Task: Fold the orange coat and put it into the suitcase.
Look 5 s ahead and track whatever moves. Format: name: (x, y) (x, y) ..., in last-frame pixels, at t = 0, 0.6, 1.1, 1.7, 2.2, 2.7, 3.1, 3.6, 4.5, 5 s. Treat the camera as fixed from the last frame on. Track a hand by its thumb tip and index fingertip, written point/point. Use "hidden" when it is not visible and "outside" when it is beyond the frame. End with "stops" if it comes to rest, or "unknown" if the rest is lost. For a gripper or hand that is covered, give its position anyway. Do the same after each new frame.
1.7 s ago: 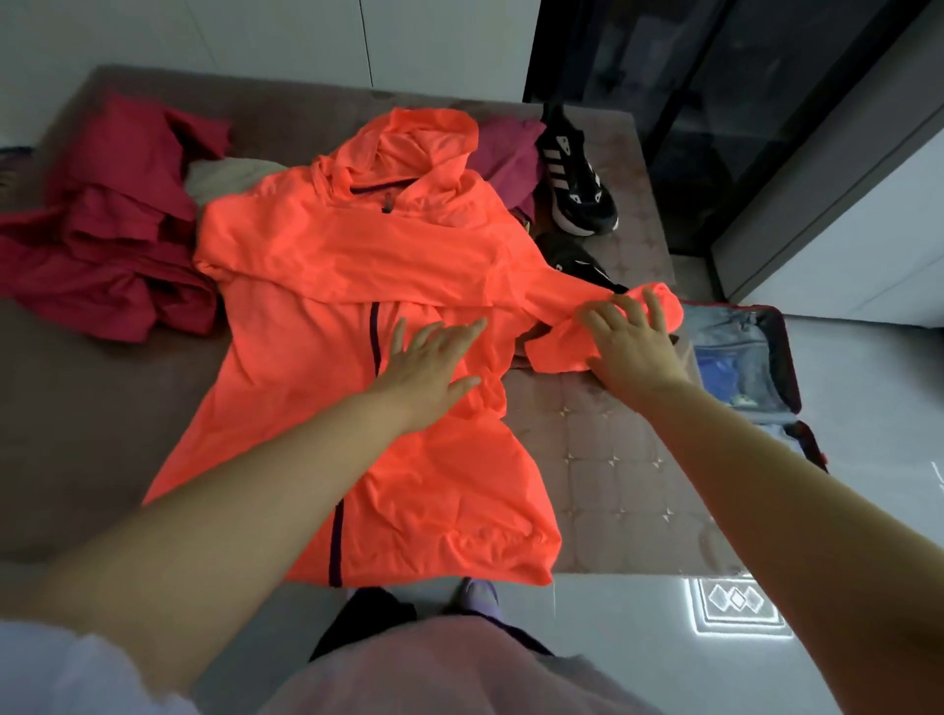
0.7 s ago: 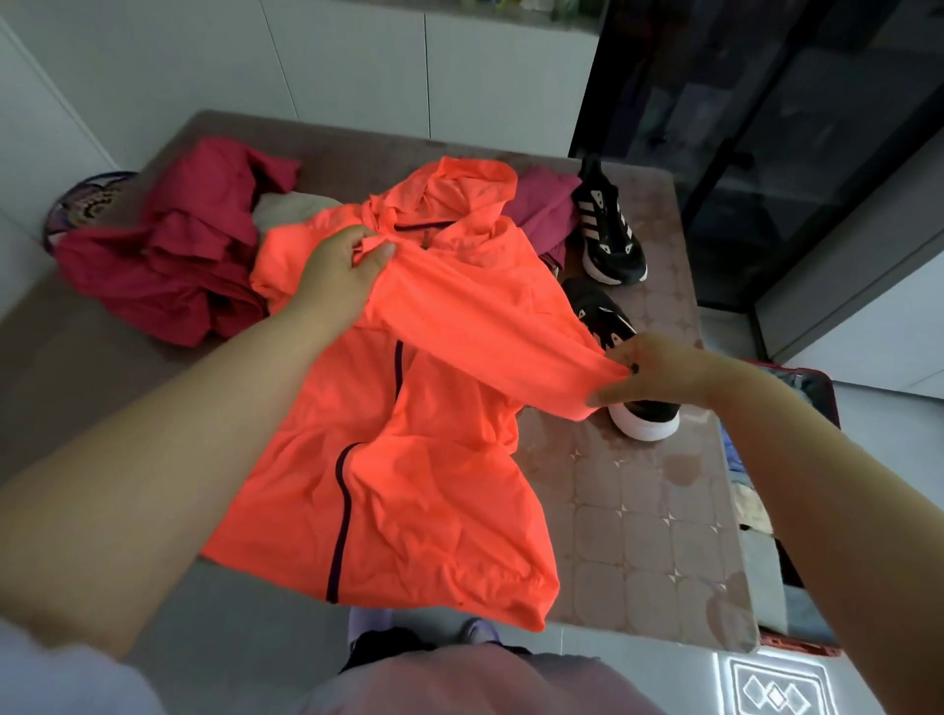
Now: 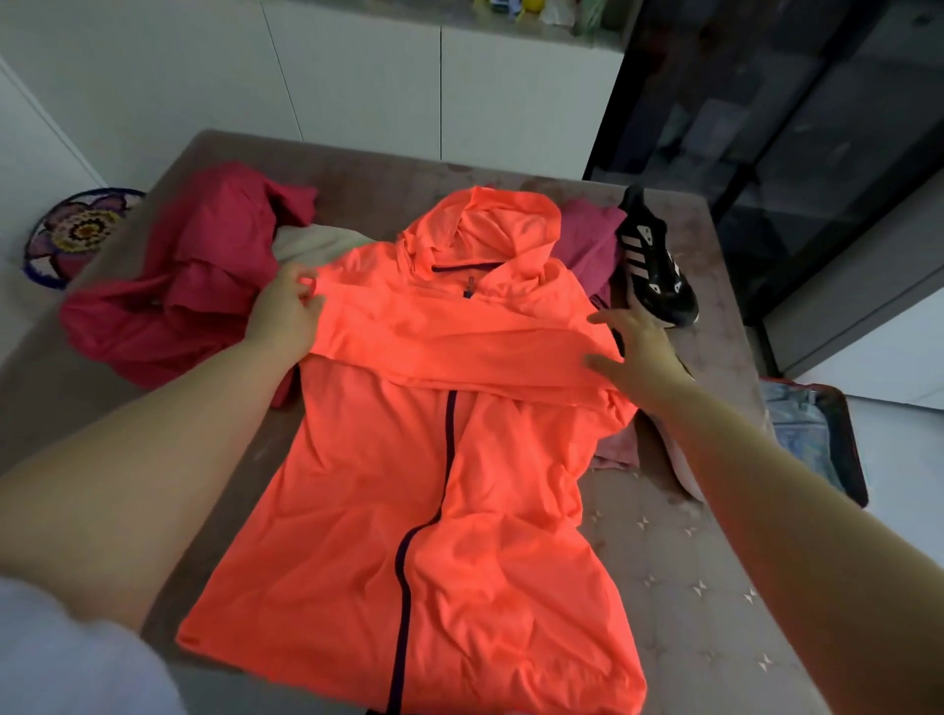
orange hooded coat: (450, 442) (443, 436) (443, 429) (462, 377) (468, 389) (450, 340) (436, 407) (437, 425) (428, 454) (437, 457)
left hand: (317, 296)/(305, 275) (324, 297)/(320, 271) (412, 343)/(415, 307) (425, 221)/(414, 200) (431, 232)/(407, 223) (415, 188)/(421, 185) (355, 330)/(387, 322) (430, 290)/(425, 282) (395, 407)/(415, 380) (384, 316)/(395, 278)
right hand: (583, 363)/(587, 325) (569, 345)/(581, 315) (475, 352)/(482, 314) (521, 210)/(523, 183) (535, 208)/(541, 188) (523, 214)/(519, 209) (515, 393)/(516, 356) (463, 286)/(463, 275) (433, 438)/(436, 396) (495, 370)/(508, 321)

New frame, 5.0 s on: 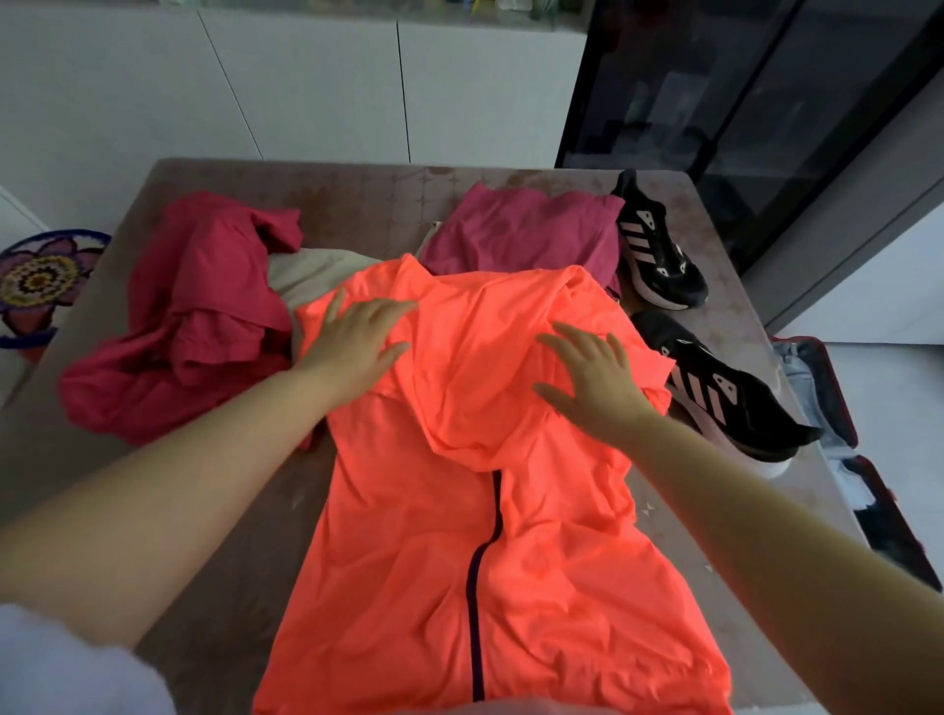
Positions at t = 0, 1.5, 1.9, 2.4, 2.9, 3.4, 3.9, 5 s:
orange hooded coat: (487, 479) (483, 506) (482, 611) (496, 623) (485, 594) (483, 593) (495, 556) (491, 551)
left hand: (408, 341)/(412, 300) (369, 314)/(369, 301) (328, 638)/(357, 606) outside (329, 518)/(307, 468) (366, 486)/(354, 470) (344, 433)/(338, 413) (658, 654)/(659, 587)
right hand: (532, 382)/(537, 329) (603, 339)/(592, 326) (601, 653)/(573, 641) outside/(581, 709) (624, 534)/(667, 482) (625, 497)/(630, 485) (683, 483)/(701, 446) (656, 633)/(687, 563)

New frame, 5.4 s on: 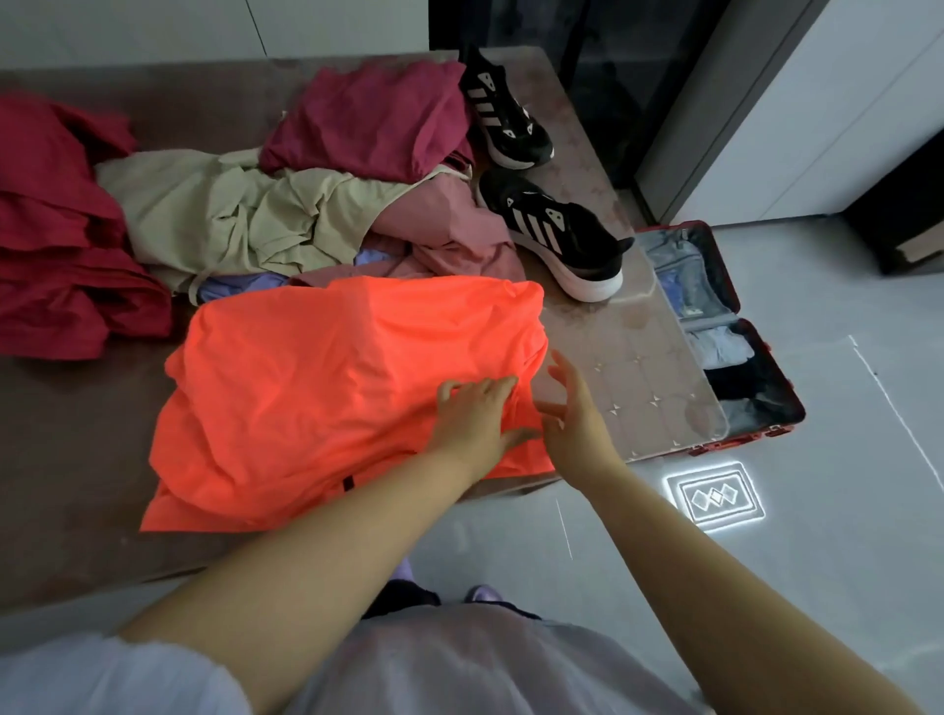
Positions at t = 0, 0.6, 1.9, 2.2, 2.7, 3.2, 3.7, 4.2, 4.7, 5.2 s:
orange hooded coat: (351, 391) (347, 394) (274, 411) (236, 433) (237, 421) (253, 415) (251, 406) (261, 405) (248, 399) (205, 420)
left hand: (538, 421)/(517, 368) (514, 404)/(512, 395) (223, 421)/(209, 392) (146, 454)/(157, 437) (209, 406)/(123, 367) (183, 355)/(197, 323) (219, 549)/(251, 465) (200, 513)/(233, 467) (190, 466)/(200, 471) (143, 421)/(173, 396)
right hand: (553, 425)/(549, 358) (561, 389)/(553, 340) (231, 290)/(241, 232) (167, 326)/(138, 301) (231, 435)/(238, 320) (257, 475)/(269, 356) (314, 526)/(278, 455) (307, 539)/(286, 468) (310, 522)/(286, 446) (271, 351)/(265, 346)

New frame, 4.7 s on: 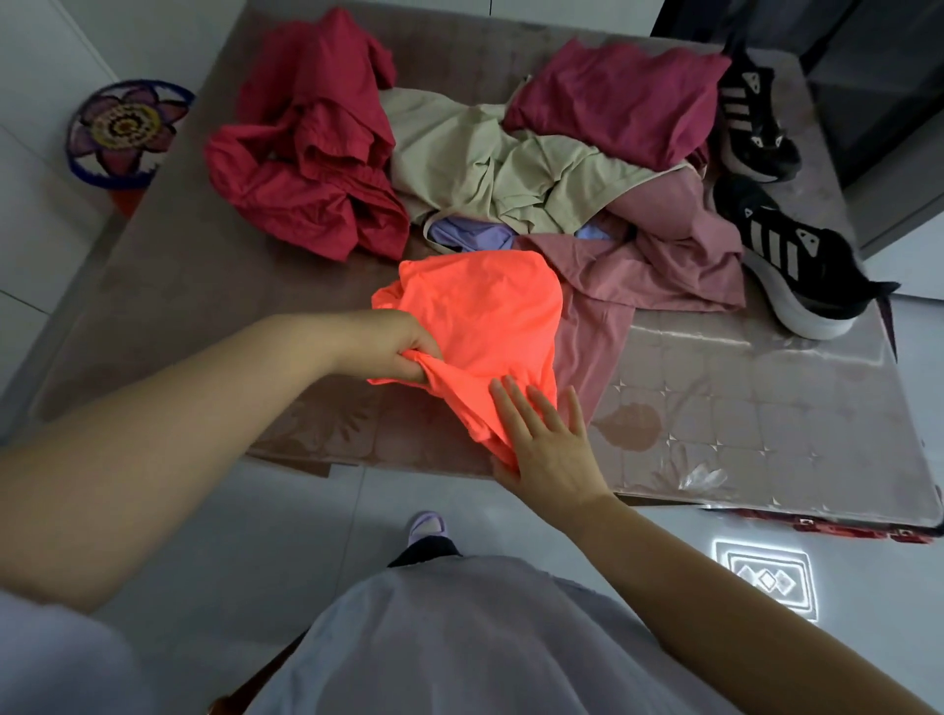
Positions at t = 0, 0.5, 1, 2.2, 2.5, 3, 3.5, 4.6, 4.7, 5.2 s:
orange hooded coat: (479, 336) (444, 340) (456, 327) (511, 341) (839, 412) outside outside (861, 477) (827, 456) (786, 442)
left hand: (425, 380)/(430, 387) (418, 329)/(417, 314) (425, 295)/(438, 266) (538, 336)/(542, 319) (813, 373)/(821, 361) outside outside (868, 472)/(864, 456) (823, 453)/(818, 429) (785, 456)/(785, 436)
right hand: (495, 464)/(495, 388) (515, 298)/(506, 292) (518, 284)/(530, 269) (527, 369)/(590, 330) (844, 424)/(858, 391) outside outside (908, 466)/(890, 474) (862, 453)/(859, 459) (796, 448)/(802, 425)

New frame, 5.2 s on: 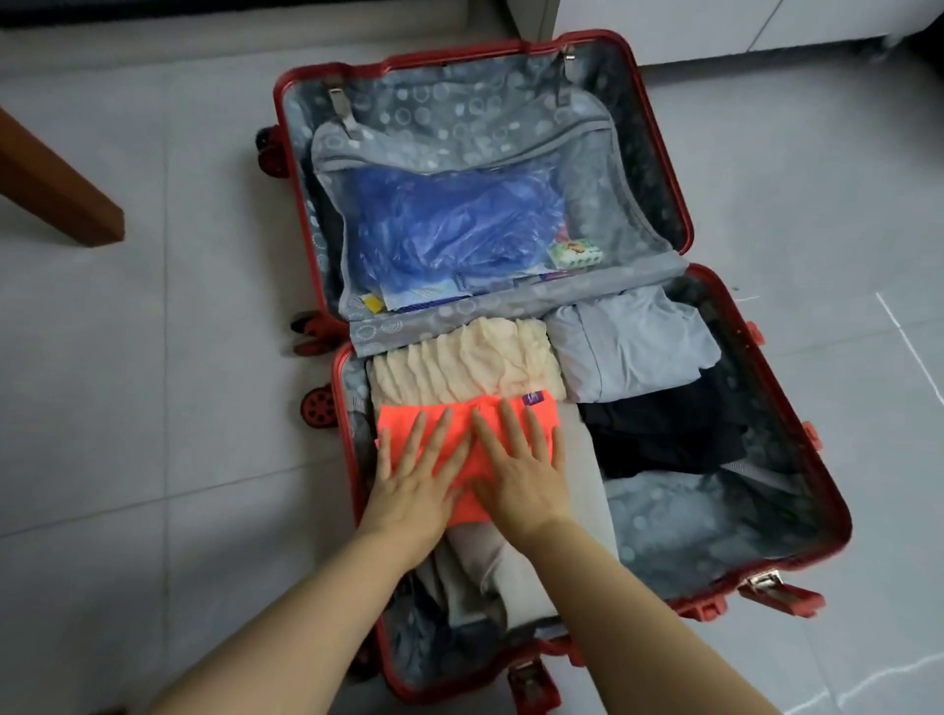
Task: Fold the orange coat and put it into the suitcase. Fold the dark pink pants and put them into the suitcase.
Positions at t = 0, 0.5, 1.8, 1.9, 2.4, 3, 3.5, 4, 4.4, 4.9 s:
left hand: (461, 491)/(464, 432) (465, 491)/(437, 425) unknown
right hand: (475, 463)/(480, 398) (455, 489)/(492, 419) unknown

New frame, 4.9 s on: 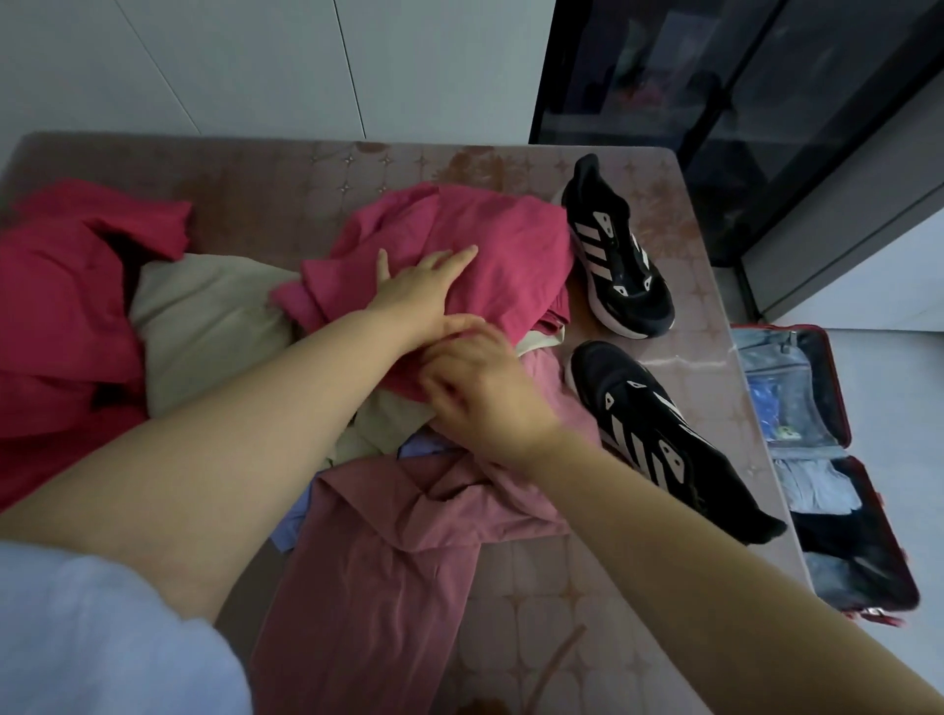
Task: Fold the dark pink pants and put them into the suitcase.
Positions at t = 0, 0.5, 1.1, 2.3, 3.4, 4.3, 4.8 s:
dark pink pants: (443, 273) (427, 275) (424, 278) (470, 389) outside outside outside
left hand: (482, 314)/(471, 238) (549, 317)/(562, 236) (541, 336)/(534, 277) (465, 512)/(518, 408) outside unknown
right hand: (429, 374)/(426, 380) (541, 323)/(556, 267) (535, 333)/(547, 281) (504, 488)/(505, 435) outside unknown

